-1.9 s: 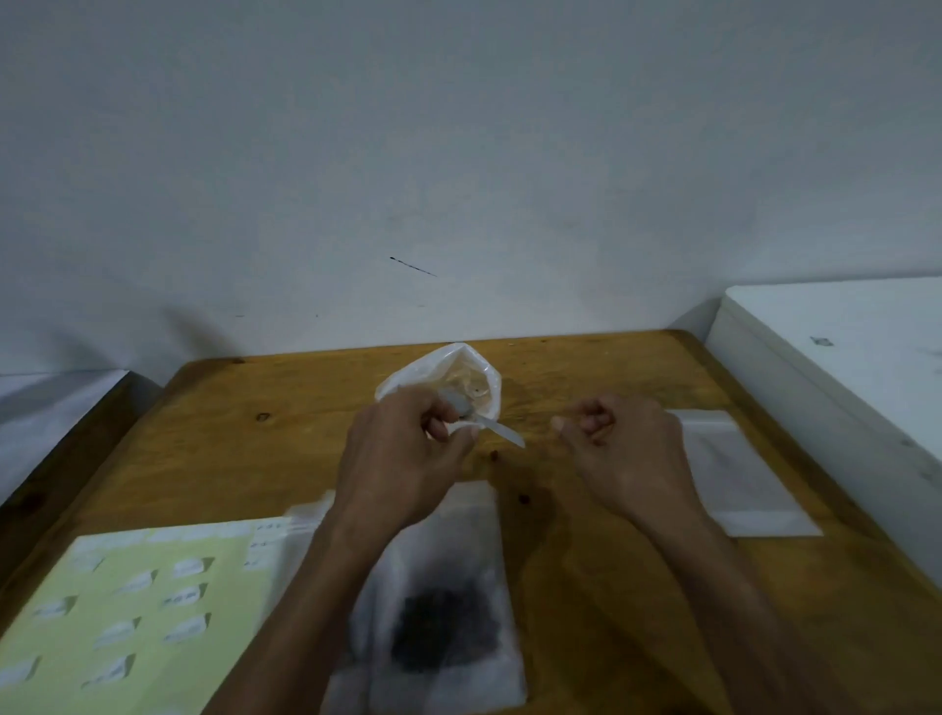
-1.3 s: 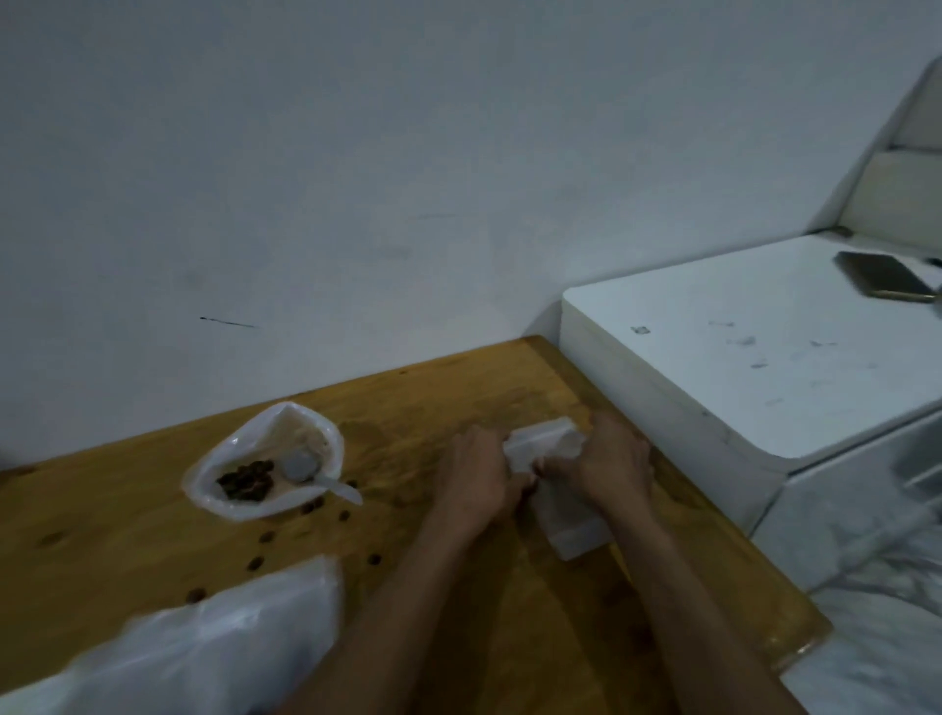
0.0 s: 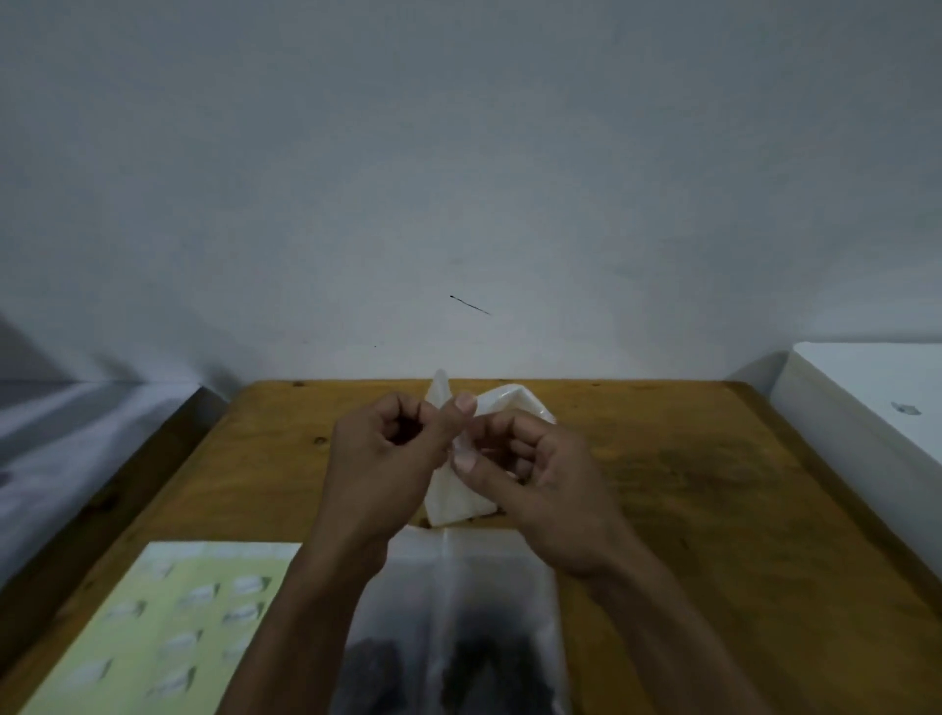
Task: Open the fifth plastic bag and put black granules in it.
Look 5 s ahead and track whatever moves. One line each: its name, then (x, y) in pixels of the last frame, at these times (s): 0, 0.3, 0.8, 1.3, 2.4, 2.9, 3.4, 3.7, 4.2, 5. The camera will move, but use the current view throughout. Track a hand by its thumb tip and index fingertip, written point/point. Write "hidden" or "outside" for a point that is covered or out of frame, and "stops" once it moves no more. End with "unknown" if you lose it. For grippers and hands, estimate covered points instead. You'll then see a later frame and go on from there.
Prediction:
clear zip pouch with a small portion of granules: (449, 457) (429, 460) (439, 457) (485, 455) (433, 493) (431, 492) (437, 501) (441, 492) (432, 501) (428, 501)
metal spoon: hidden hidden hidden hidden (523, 451) (540, 446) (538, 450) (520, 454) (536, 451) (544, 438)
left hand: (468, 397)/(453, 431) (440, 409)/(440, 436) (470, 400)/(465, 455) (506, 418)/(459, 451) (471, 512)/(440, 425) (484, 511)/(459, 419) (489, 515)/(454, 427) (499, 500)/(467, 418) (484, 516)/(454, 430) (481, 510)/(451, 423)
right hand: (456, 455)/(452, 435) (445, 452)/(434, 427) (461, 433)/(448, 449) (504, 419)/(512, 413) (529, 438)/(536, 423) (553, 441)/(556, 430) (549, 444)/(540, 434) (559, 448)/(537, 463) (593, 446)/(576, 446) (570, 432)/(555, 441)

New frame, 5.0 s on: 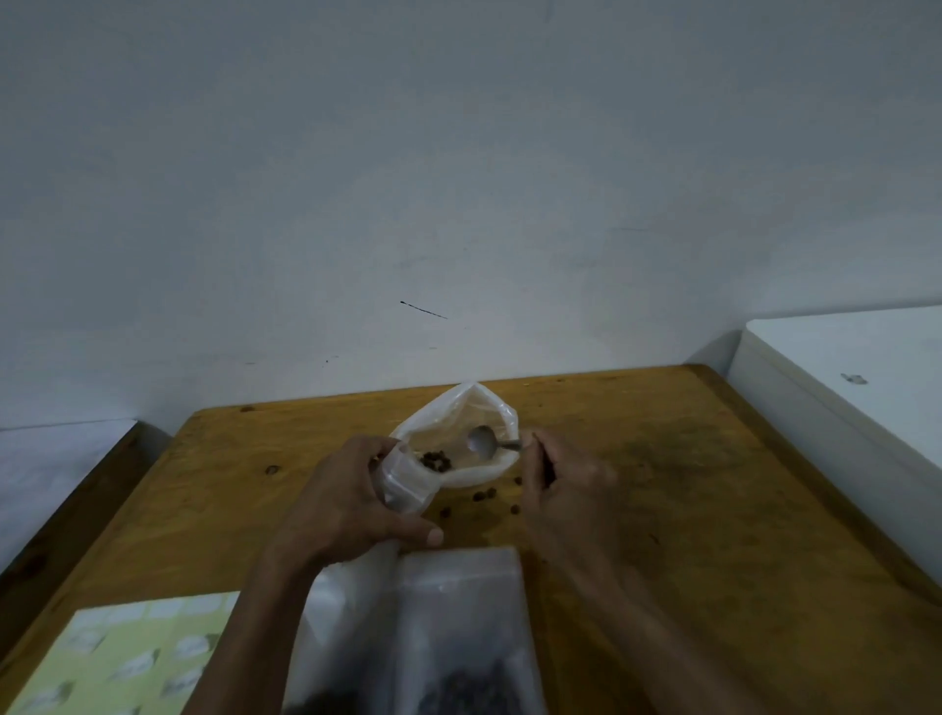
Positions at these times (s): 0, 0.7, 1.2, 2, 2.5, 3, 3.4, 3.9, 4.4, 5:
clear zip pouch with a small portion of granules: (374, 543) (375, 531) (362, 540) (366, 541) (373, 529) (372, 522) (372, 523) (365, 529) (366, 532) (374, 517)
metal spoon: (508, 444) (493, 475) (499, 458) (473, 455) (469, 480) (482, 469) (481, 467) (492, 463) (507, 451) (487, 467)
left hand: (442, 534)/(406, 441) (440, 536)/(417, 433) (424, 549)/(391, 447) (428, 543)/(396, 441) (434, 538)/(412, 433) (430, 535)/(412, 426) (428, 546)/(419, 433) (418, 551)/(401, 441) (425, 545)/(408, 438) (428, 541)/(419, 433)
right hand: (530, 440)/(516, 450) (533, 471)/(514, 478) (555, 447)/(538, 452) (490, 457)/(479, 475) (503, 484)/(487, 497) (518, 457)/(499, 478) (522, 463)/(501, 471) (533, 457)/(513, 463) (535, 441)/(509, 458) (526, 465)/(503, 476)

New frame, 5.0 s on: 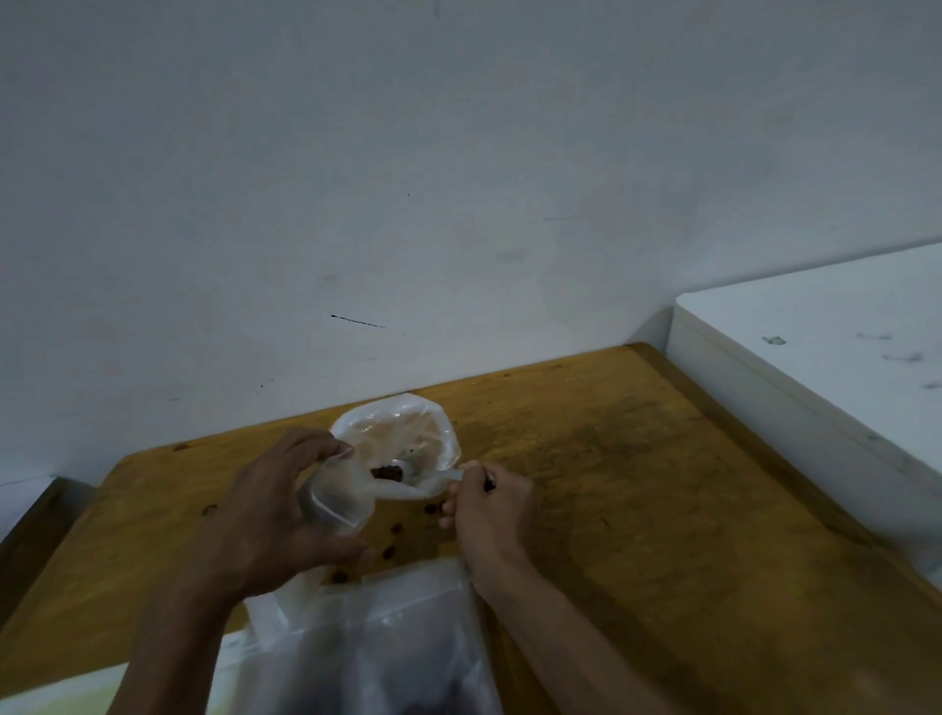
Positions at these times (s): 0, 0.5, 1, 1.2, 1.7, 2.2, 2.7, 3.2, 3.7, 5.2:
clear zip pouch with a small portion of granules: (312, 548) (302, 552) (301, 558) (304, 549) (292, 556) (295, 561) (296, 566) (293, 554) (294, 555) (299, 565)
metal spoon: (434, 475) (426, 470) (444, 460) (434, 469) (424, 472) (439, 463) (437, 463) (421, 462) (412, 464) (404, 444)
white plastic bag with rolled rim: (397, 445) (385, 449) (388, 448) (389, 449) (380, 453) (383, 447) (379, 447) (372, 445) (369, 445) (365, 455)
left hand: (371, 564)/(355, 452) (356, 573)/(342, 463) (360, 564)/(340, 457) (361, 558)/(344, 451) (351, 568)/(329, 463) (357, 564)/(331, 454) (363, 553)/(329, 448) (358, 559)/(337, 449) (360, 549)/(329, 438) (369, 538)/(315, 444)
right hand: (474, 467)/(451, 482) (471, 463)/(454, 466) (479, 444)/(461, 472) (469, 457)/(448, 475) (467, 463)/(453, 468) (482, 450)/(465, 460) (483, 450)/(461, 464) (463, 453)/(452, 455) (459, 458)/(449, 459) (467, 423)/(455, 424)

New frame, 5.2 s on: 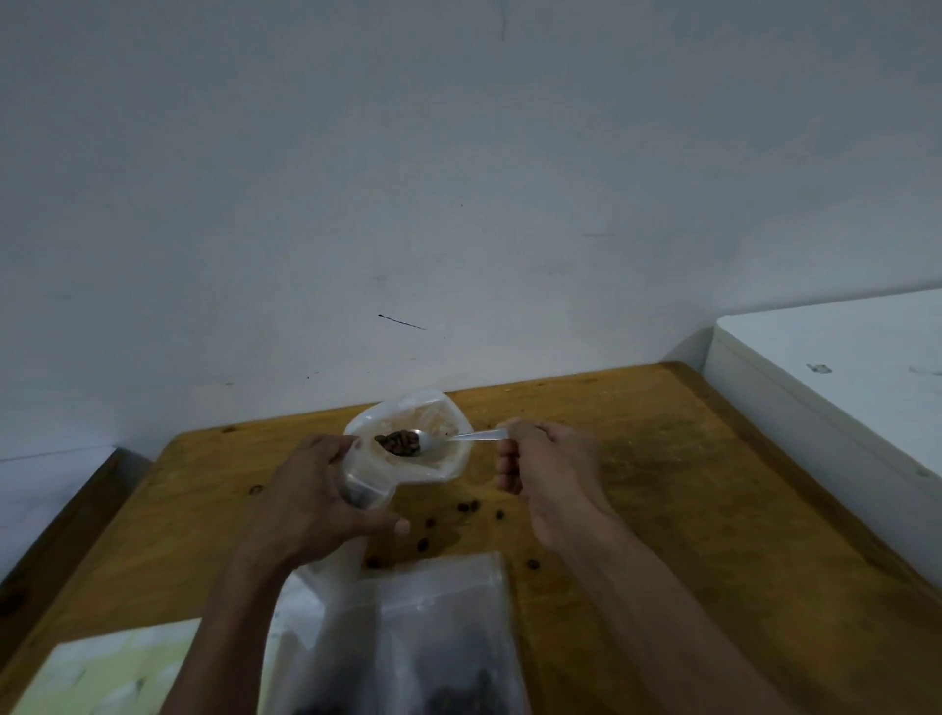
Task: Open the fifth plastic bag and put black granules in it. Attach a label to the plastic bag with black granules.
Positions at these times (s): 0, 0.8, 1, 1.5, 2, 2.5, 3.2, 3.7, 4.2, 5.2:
clear zip pouch with a small portion of granules: (341, 545) (353, 535) (365, 529) (383, 499) (350, 497) (330, 464) (368, 551) (252, 627) outside outside
metal spoon: (453, 438) (451, 417) (523, 389) (551, 413) stops
left hand: (409, 526)/(360, 434) (413, 510)/(367, 428) (425, 502)/(373, 427) (439, 469)/(384, 429) (412, 463)/(327, 398) (253, 425)/(265, 417) (339, 508)/(355, 493) (157, 562)/(203, 565) outside outside
right hand: (508, 425)/(497, 425) (503, 399)/(482, 418) (573, 392)/(557, 400) (571, 426)/(571, 439) (446, 402)/(450, 408) (368, 382)/(361, 390) (368, 488)/(365, 483) (268, 503)/(258, 523) outside (15, 706)/(44, 712)

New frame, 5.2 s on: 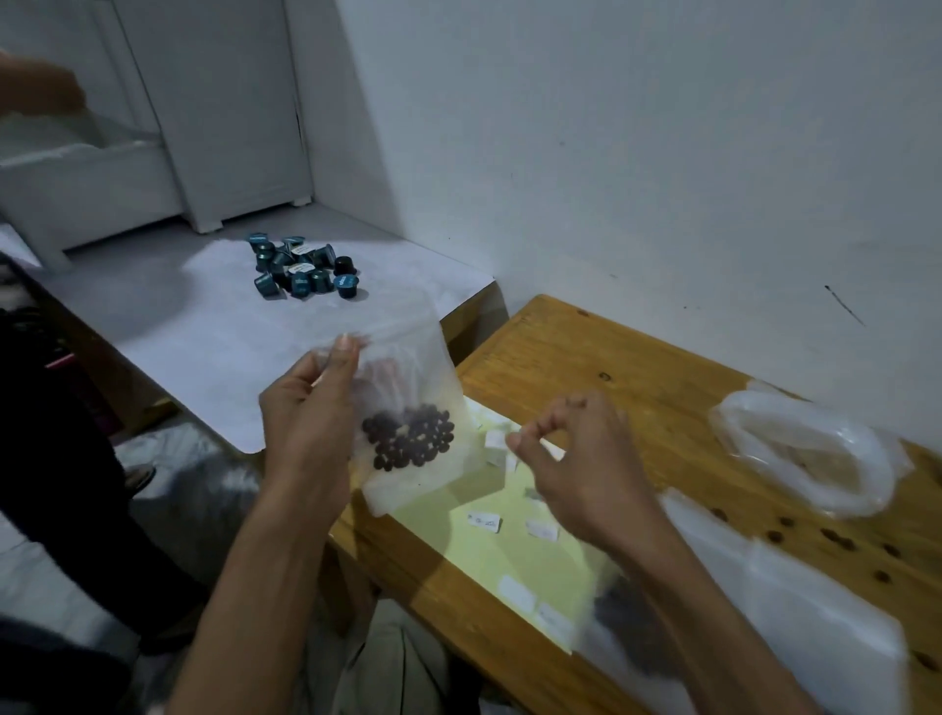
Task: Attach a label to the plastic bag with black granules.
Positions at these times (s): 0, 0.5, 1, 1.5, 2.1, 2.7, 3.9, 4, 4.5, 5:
clear zip pouch with a small portion of granules: (402, 402) (516, 436) (564, 412) (586, 334) (574, 347) stops
clear zip pouch of black granules: (824, 634) (824, 634) (824, 634) (824, 634) (824, 634) (824, 634) (855, 711) (869, 700) (675, 469) (462, 412)
small white label: hidden (515, 391) (574, 370) (597, 314) (585, 337) stops
left hand: (353, 334)/(383, 342) (500, 357)/(512, 364) (578, 373)/(551, 335) (587, 340)/(548, 290) (559, 342)/(533, 308) (742, 534)/(711, 479) (820, 560)/(799, 539) (815, 527)/(806, 531) (660, 380)/(677, 397) (444, 331)/(463, 367)
right hand: (507, 426)/(520, 444) (521, 379)/(538, 395) (585, 361)/(644, 323) (602, 336)/(644, 317) (588, 351)/(606, 338) (770, 569)/(781, 509) (841, 557)/(857, 547) (859, 545)/(887, 524) (743, 375)/(729, 395) (538, 465)/(588, 485)

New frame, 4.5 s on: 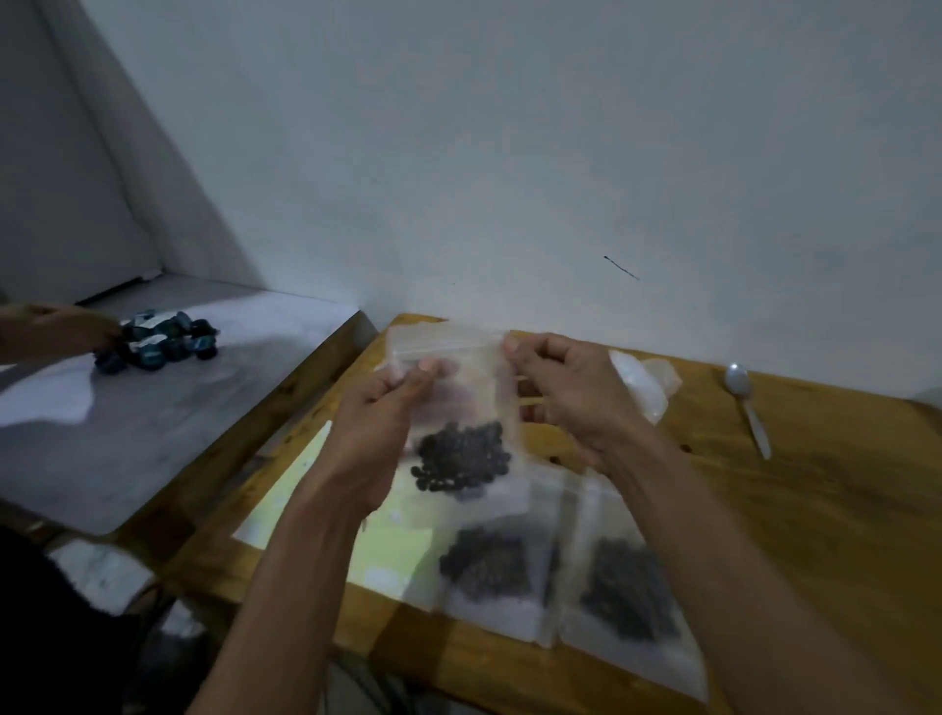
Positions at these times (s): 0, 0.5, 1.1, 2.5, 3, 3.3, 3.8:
clear zip pouch of black granules: (456, 427) (293, 433) (357, 441) (502, 368) stops
small white label: (405, 470) (404, 471) (352, 400) (506, 350) stops
left hand: (438, 361)/(459, 372) (267, 366)/(292, 393) (332, 373)/(359, 393) (507, 367)/(474, 330) (496, 351)/(474, 330) (514, 465)/(492, 439) (513, 443)/(495, 438)
right hand: (502, 342)/(501, 360) (396, 462)/(434, 466) (350, 391)/(365, 399) (517, 353)/(535, 340) (510, 362)/(521, 340) (524, 478)/(535, 449) (530, 459)/(548, 452)

